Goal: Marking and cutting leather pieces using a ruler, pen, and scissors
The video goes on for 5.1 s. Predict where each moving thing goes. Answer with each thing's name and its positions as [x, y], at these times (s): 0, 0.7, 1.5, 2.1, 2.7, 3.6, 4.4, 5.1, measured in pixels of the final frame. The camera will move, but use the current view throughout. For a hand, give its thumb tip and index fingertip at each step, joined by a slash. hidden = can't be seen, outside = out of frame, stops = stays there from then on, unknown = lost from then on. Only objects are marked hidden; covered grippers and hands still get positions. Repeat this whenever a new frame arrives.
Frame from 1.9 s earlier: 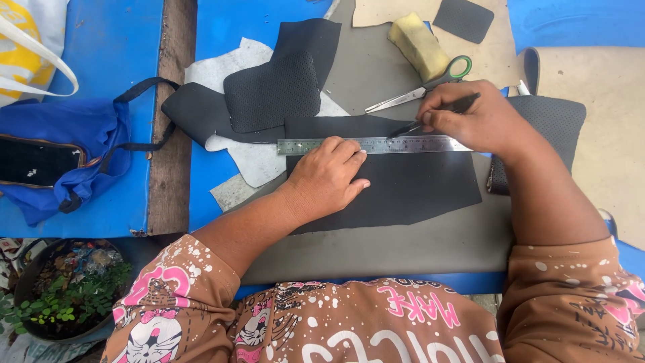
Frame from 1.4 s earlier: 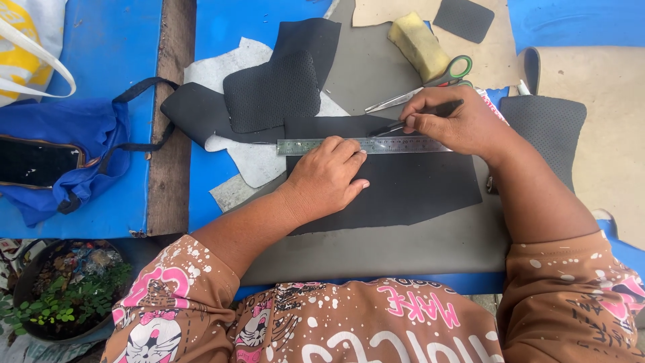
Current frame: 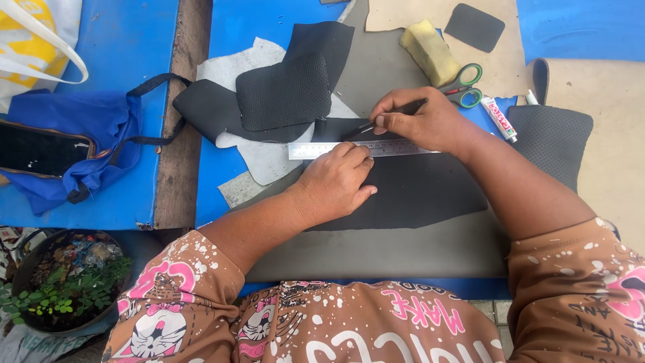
black pen: [384, 120] [509, 122] [383, 128] [528, 115] [356, 160] [510, 131] [422, 124] [507, 115]
left hand: [374, 188]/[370, 162] [360, 176]/[360, 153] [374, 205]/[369, 167] [340, 151]/[354, 149] [327, 137]/[341, 130] [326, 140]/[339, 137] [372, 183]/[369, 154] [370, 183]/[372, 149]
right hand: [376, 125]/[372, 121] [506, 120]/[494, 122] [376, 135]/[372, 132] [513, 116]/[510, 118] [351, 167]/[345, 159] [499, 136]/[493, 132] [407, 132]/[408, 122] [493, 123]/[489, 119]

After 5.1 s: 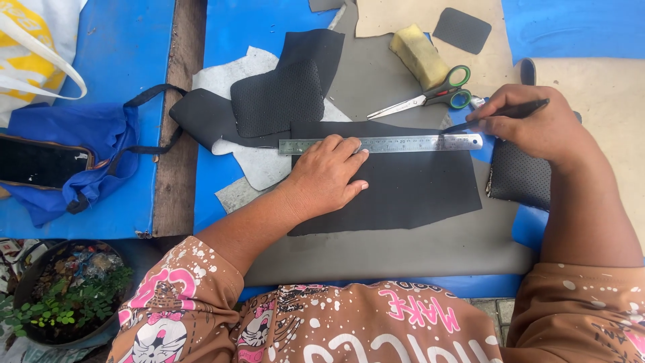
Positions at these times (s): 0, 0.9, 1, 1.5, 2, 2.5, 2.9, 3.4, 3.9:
black pen: [494, 117] [450, 136] [434, 143] [473, 126] [470, 112] [441, 116] [509, 107] [433, 138] [510, 115]
left hand: [364, 186]/[364, 153] [359, 170]/[362, 149] [360, 168]/[358, 149] [338, 148]/[341, 140] [326, 141]/[343, 135] [335, 144]/[344, 138] [337, 150]/[344, 141] [337, 147]/[337, 142] [337, 147]/[343, 141]
right hand: [481, 124]/[477, 121] [429, 146]/[435, 141] [411, 153]/[417, 145] [454, 140]/[455, 131] [447, 118]/[455, 112] [422, 123]/[428, 121] [486, 117]/[489, 112] [414, 143]/[419, 135] [490, 127]/[489, 122]

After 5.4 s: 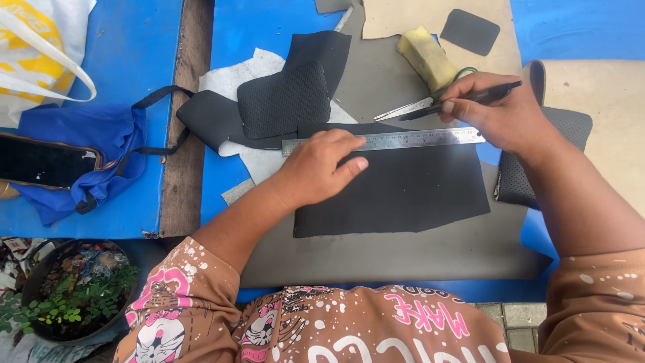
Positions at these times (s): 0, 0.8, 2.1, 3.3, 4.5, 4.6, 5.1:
black pen: [461, 101] [381, 149] [388, 123] [505, 108] [440, 143] [464, 133] [501, 112]
left hand: [360, 161]/[361, 141] [324, 115]/[344, 118] [383, 229]/[388, 171] [382, 221]/[390, 174] [343, 140]/[353, 141] [342, 140]/[354, 140] [340, 144]/[360, 136]
right hand: [439, 109]/[441, 110] [371, 153]/[369, 146] [371, 132]/[373, 122] [486, 107]/[485, 111] [417, 146]/[422, 140] [442, 141]/[444, 136] [477, 121]/[478, 118]

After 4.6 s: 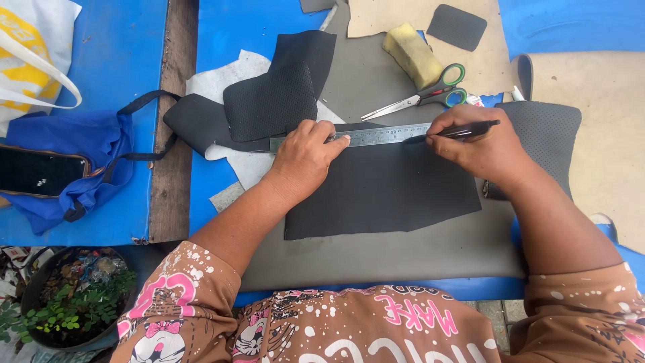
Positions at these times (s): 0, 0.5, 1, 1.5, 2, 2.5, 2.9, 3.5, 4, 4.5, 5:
steel ruler: [371, 136] [375, 136] [373, 137] [373, 151] [395, 147] [373, 150] stops
black pen: [451, 132] [488, 110] [473, 106] [468, 113] [315, 125] [468, 112] [513, 115] [520, 126] [469, 133] [327, 175] [504, 153]
left hand: [330, 142]/[343, 141] [329, 146]/[348, 138] [364, 189]/[359, 151] [369, 202]/[360, 158] [364, 202]/[358, 159] [368, 202]/[359, 158] [362, 195]/[360, 158] [361, 193]/[360, 158] [359, 159]/[360, 150] [366, 121]/[353, 145] [359, 172]/[362, 142]
right hand: [430, 141]/[432, 135] [465, 120]/[465, 116] [450, 119]/[453, 117] [442, 117]/[447, 111] [302, 132]/[302, 126] [445, 122]/[448, 125] [486, 122]/[485, 123] [496, 135]/[496, 136] [447, 143]/[446, 136] [320, 181]/[312, 172] [480, 157]/[474, 150]

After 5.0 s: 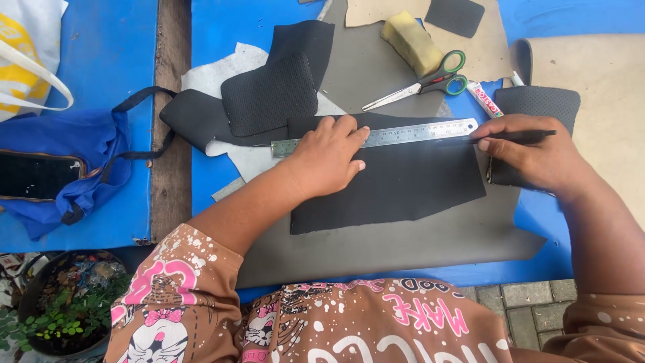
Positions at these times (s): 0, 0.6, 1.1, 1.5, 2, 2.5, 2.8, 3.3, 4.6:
steel ruler: [375, 137] [338, 147] [375, 139] stops
black pen: [504, 137] [340, 119] [381, 109] [510, 99] [440, 136] [528, 114] [500, 115] [427, 148] [401, 109]
left hand: [360, 163]/[362, 132] [373, 193]/[361, 146] [374, 193]/[362, 145] [374, 195]/[361, 144] [365, 185]/[362, 145] [335, 148]/[353, 139] [337, 146]/[353, 139] [348, 156]/[354, 139] [369, 189]/[364, 171]
right hand: [481, 143]/[474, 135] [330, 122]/[327, 114] [369, 119]/[365, 113] [494, 108]/[488, 105] [428, 143]/[422, 138] [511, 125]/[504, 122] [492, 119]/[486, 116] [416, 151]/[413, 143] [389, 118]/[387, 113]

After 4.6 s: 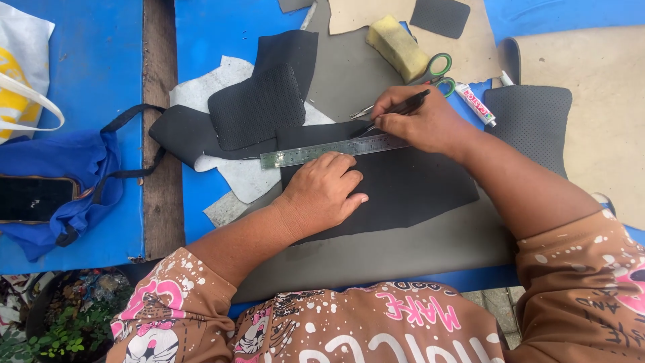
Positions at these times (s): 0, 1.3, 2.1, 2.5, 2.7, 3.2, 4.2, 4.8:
black pen: [391, 114] [475, 131] [479, 133] [500, 117] [418, 143] [369, 158] [431, 119] [433, 125]
left hand: [363, 195]/[357, 177] [326, 142]/[334, 137] [330, 145]/[334, 129] [322, 150]/[328, 134] [315, 147]/[327, 140] [312, 146]/[326, 139] [358, 178]/[354, 153] [365, 195]/[364, 168]
right hand: [379, 124]/[377, 119] [460, 141]/[452, 139] [467, 143]/[459, 139] [482, 129]/[478, 120] [406, 153]/[400, 144] [357, 161]/[353, 159] [418, 124]/[415, 115] [419, 130]/[416, 129]

